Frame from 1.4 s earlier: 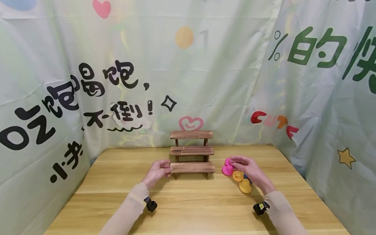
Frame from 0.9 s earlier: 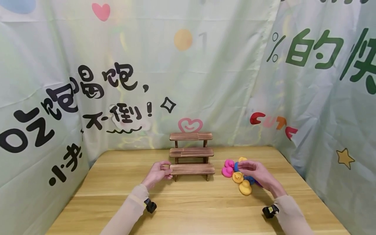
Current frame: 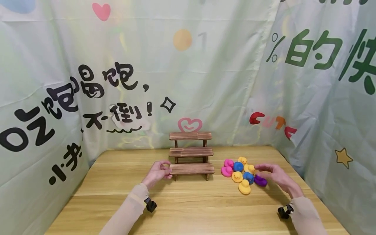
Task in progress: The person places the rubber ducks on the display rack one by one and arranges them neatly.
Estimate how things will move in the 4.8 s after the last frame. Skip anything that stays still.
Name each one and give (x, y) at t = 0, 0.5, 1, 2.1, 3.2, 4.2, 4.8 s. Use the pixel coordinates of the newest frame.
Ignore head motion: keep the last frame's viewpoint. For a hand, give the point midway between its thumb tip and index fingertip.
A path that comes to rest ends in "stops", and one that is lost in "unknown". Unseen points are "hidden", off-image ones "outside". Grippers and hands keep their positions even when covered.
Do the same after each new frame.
purple rubber duck: (261, 181) (261, 180) (260, 180) (252, 170) (223, 164) (208, 165) (199, 157)
right hand: (260, 171) (260, 177) (260, 177) (253, 169) (225, 163) (209, 162) (202, 156)

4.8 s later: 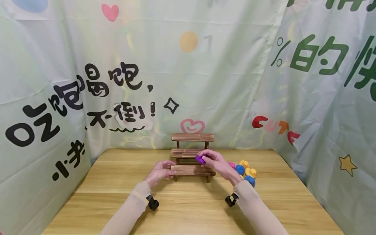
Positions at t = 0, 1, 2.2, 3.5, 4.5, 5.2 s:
purple rubber duck: (201, 159) (193, 153) (185, 141) (182, 135) stops
right hand: (203, 158) (195, 152) (188, 141) (185, 133) (184, 133) (188, 134)

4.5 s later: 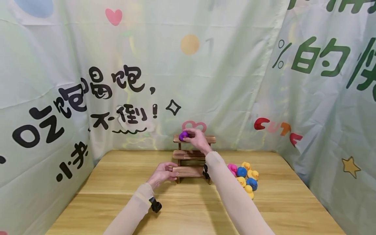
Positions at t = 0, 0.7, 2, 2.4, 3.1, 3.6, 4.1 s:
right hand: (186, 135) (189, 136) (211, 147) (219, 150) (233, 158) (237, 167) (234, 173)

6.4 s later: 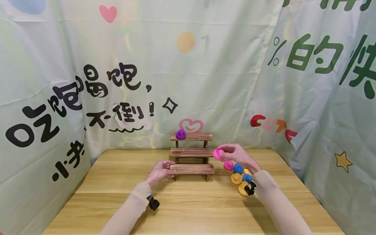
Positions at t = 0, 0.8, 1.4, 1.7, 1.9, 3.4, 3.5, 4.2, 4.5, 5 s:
pink rubber duck: (219, 155) (214, 150) (203, 141) (197, 137) (195, 136) (191, 134) stops
right hand: (221, 154) (217, 148) (205, 141) (199, 137) (197, 135) (193, 133) stops

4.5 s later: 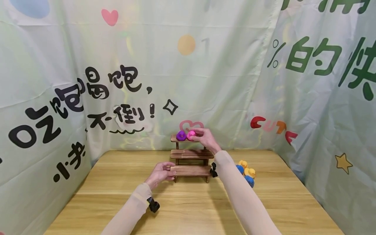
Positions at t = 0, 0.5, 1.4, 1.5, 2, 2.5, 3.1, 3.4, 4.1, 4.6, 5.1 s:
right hand: (193, 134) (193, 134) (205, 133) (207, 133) (213, 138) (218, 143) (227, 152) (230, 157) (234, 164) (233, 165) (232, 167)

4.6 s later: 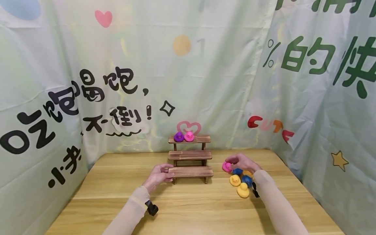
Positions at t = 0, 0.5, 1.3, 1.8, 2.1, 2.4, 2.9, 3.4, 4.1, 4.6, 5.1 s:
pink rubber duck: (227, 167) (227, 168) (226, 159) (225, 154) (222, 153) (221, 150) (219, 145) (214, 142) (208, 137) (205, 136) (200, 136)
right hand: (231, 165) (230, 167) (230, 158) (228, 155) (226, 153) (225, 150) (221, 144) (217, 141) (212, 135) (208, 134) (203, 134)

